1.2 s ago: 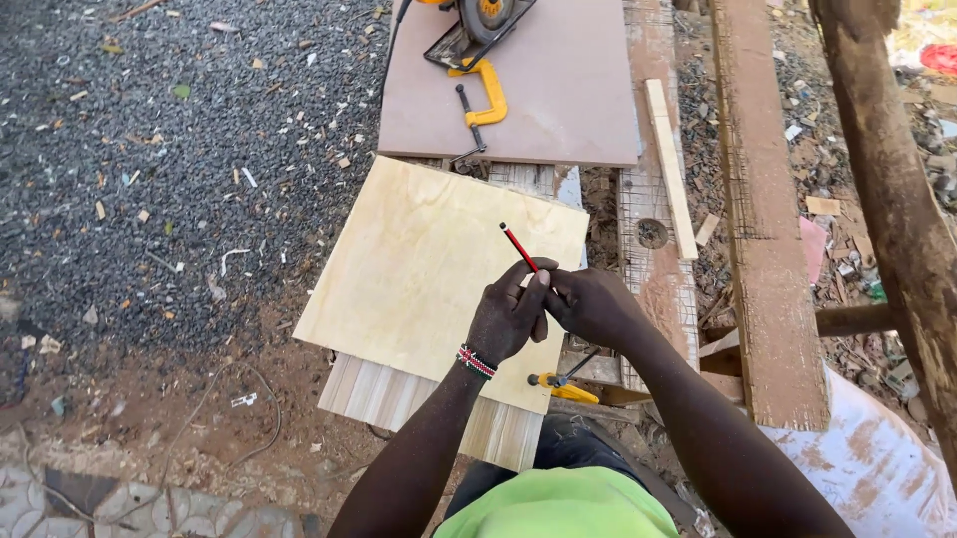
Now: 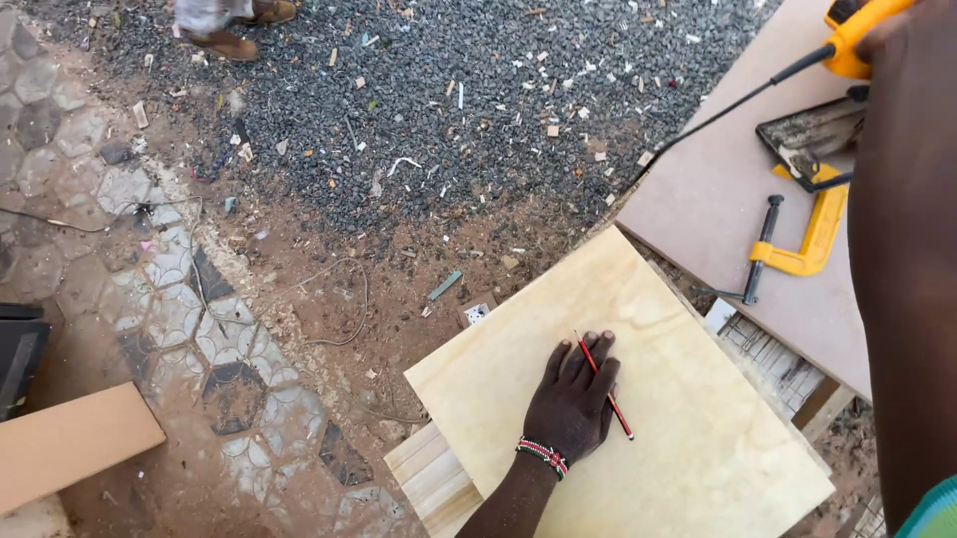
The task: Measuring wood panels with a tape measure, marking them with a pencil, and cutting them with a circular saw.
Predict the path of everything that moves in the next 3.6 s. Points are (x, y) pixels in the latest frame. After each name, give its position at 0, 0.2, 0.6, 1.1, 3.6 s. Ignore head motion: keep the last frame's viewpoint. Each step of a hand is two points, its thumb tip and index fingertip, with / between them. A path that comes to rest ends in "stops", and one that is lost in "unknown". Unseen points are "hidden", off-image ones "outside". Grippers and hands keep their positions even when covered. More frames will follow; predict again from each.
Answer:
red and black pencil: (604, 386) (613, 398) (609, 396) hidden (564, 458)
yellow circular saw: (845, 90) (852, 44) (408, 231) outside outside
left hand: (611, 387)/(614, 363) (616, 397)/(620, 372) (619, 395)/(615, 372) (430, 382)/(424, 363) (523, 435)/(516, 428)
right hand: outside outside (441, 119)/(453, 98) outside outside

